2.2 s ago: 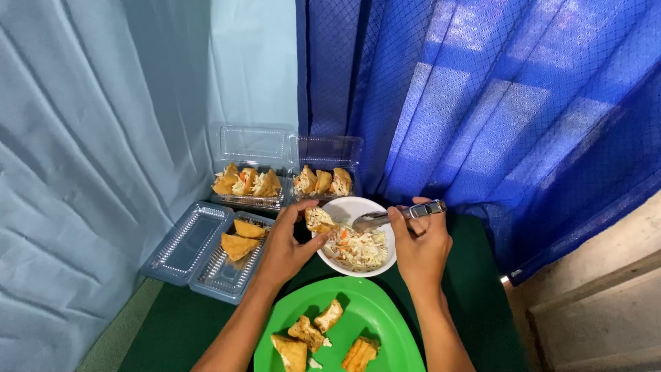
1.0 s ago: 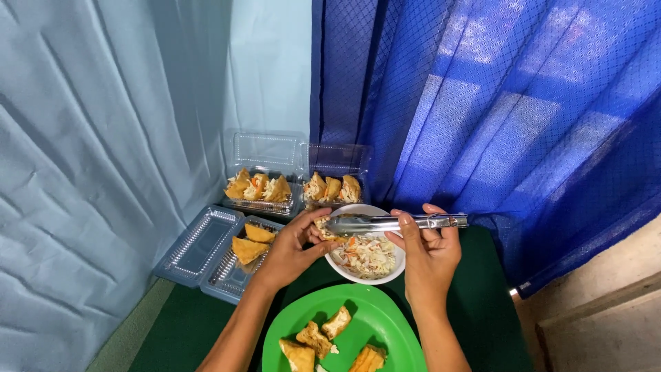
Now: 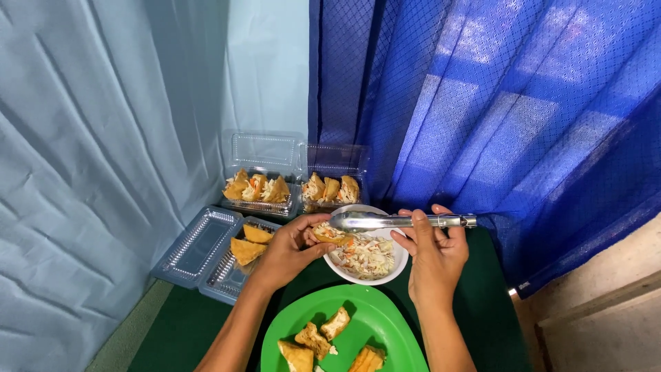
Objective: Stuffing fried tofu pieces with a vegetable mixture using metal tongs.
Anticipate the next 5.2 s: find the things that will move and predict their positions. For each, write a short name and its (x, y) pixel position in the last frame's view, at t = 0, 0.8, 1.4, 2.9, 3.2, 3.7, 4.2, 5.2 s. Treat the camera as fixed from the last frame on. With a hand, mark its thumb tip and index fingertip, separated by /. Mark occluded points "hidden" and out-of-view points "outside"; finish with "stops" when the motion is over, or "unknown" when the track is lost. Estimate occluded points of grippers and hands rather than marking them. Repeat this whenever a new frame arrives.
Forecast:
metal tongs: (403, 221) (411, 219) (405, 222) (412, 221) (412, 220) (406, 217) (370, 196) (371, 193)
fried tofu piece: (332, 235) (333, 234) (334, 233) (335, 233) (335, 232) (328, 226) (319, 218) (312, 217)
left hand: (331, 248)/(332, 217) (330, 245)/(331, 212) (331, 244)/(332, 211) (331, 243)/(333, 216) (330, 240)/(332, 210) (327, 236)/(328, 208) (317, 231)/(312, 205) (315, 224)/(308, 198)
right hand: (420, 214)/(431, 208) (423, 216)/(440, 202) (409, 225)/(430, 203) (424, 216)/(439, 202) (424, 217)/(441, 201) (425, 213)/(436, 206) (385, 182)/(397, 178) (388, 178)/(394, 179)

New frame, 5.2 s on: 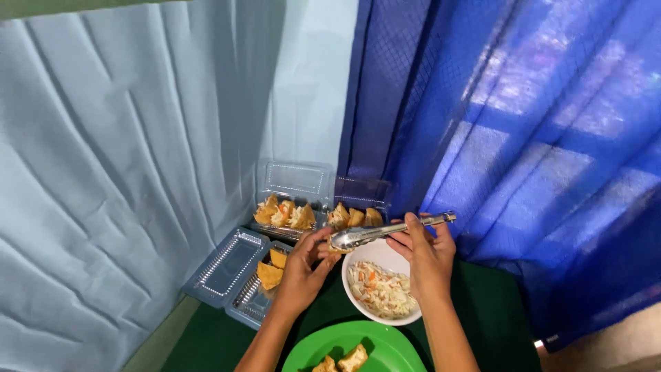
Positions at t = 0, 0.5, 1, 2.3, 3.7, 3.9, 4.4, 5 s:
metal tongs: (393, 229) (389, 214) (415, 221) (394, 243) (408, 221) (407, 222) (402, 244) (400, 244)
left hand: (336, 255)/(331, 229) (330, 250)/(327, 230) (336, 250)/(332, 229) (342, 261)/(338, 238) (345, 262)/(344, 240) stops
right hand: (410, 217)/(416, 217) (400, 202)/(413, 199) (412, 214)/(424, 201) (388, 248)/(391, 224) (415, 212)/(425, 202) (412, 215)/(423, 204) (397, 240)/(405, 226) (394, 241)/(400, 225)

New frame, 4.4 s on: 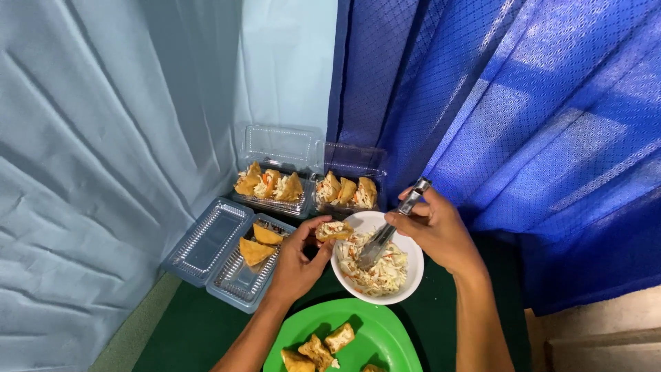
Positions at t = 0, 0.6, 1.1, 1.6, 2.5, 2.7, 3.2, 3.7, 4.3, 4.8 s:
metal tongs: (395, 221) (393, 221) (422, 196) (413, 194) (395, 197) (397, 197) (390, 198) (407, 195) (399, 219) (406, 222)
right hand: (389, 218)/(399, 201) (386, 219)/(394, 200) (431, 189)/(447, 172) (424, 189)/(440, 173) (408, 187)/(421, 178) (413, 184)/(425, 177) (402, 188)/(415, 180) (417, 184)/(432, 178) (392, 218)/(402, 194) (401, 218)/(410, 196)

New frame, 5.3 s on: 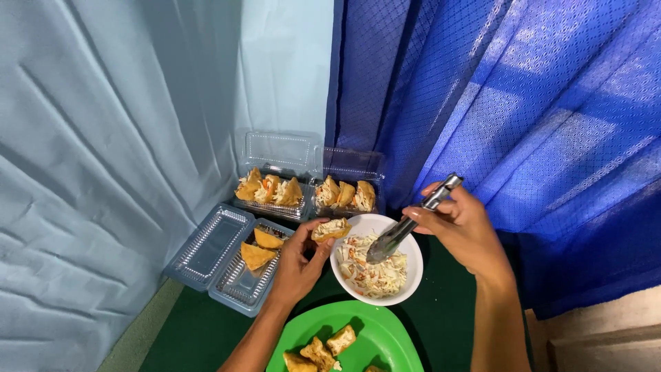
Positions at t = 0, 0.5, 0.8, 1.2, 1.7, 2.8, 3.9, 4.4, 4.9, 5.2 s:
metal tongs: (414, 218) (411, 201) (418, 200) (408, 202) (395, 202) (427, 210) (423, 197) (407, 197) (409, 198) (420, 212)
right hand: (410, 213)/(420, 193) (418, 197)/(433, 181) (425, 194)/(440, 179) (417, 196)/(431, 179) (404, 189)/(418, 182) (428, 195)/(446, 184) (436, 188)/(448, 177) (421, 188)/(433, 177) (424, 186)/(435, 177) (420, 204)/(432, 192)

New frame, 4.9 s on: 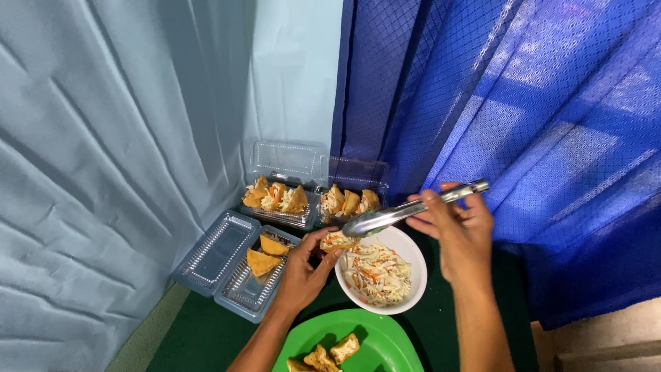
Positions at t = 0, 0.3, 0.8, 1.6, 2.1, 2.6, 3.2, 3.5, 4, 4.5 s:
metal tongs: (414, 208) (425, 222) (398, 230) (413, 211) (408, 211) (405, 230) (414, 226) (437, 214) (417, 211) (397, 215)
right hand: (429, 196)/(440, 188) (425, 214)/(437, 202) (391, 227)/(402, 214) (419, 207)/(434, 192) (419, 204)/(431, 190) (397, 220)/(413, 212) (409, 218)/(423, 206) (442, 204)/(457, 193) (423, 203)/(440, 190) (409, 199)/(420, 194)

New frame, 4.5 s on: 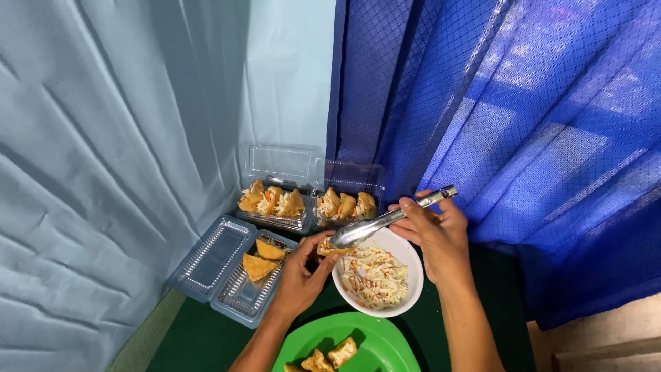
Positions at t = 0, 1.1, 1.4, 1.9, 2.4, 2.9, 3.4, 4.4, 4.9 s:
metal tongs: (393, 217) (410, 211) (400, 212) (396, 215) (392, 217) (399, 214) (405, 226) (432, 213) (412, 213)
right hand: (404, 202)/(415, 197) (421, 199)/(436, 192) (410, 204)/(423, 193) (407, 202)/(419, 196) (400, 202)/(412, 200) (414, 196)/(417, 199) (405, 212)/(417, 207) (443, 198)/(455, 192) (423, 200)/(437, 192)

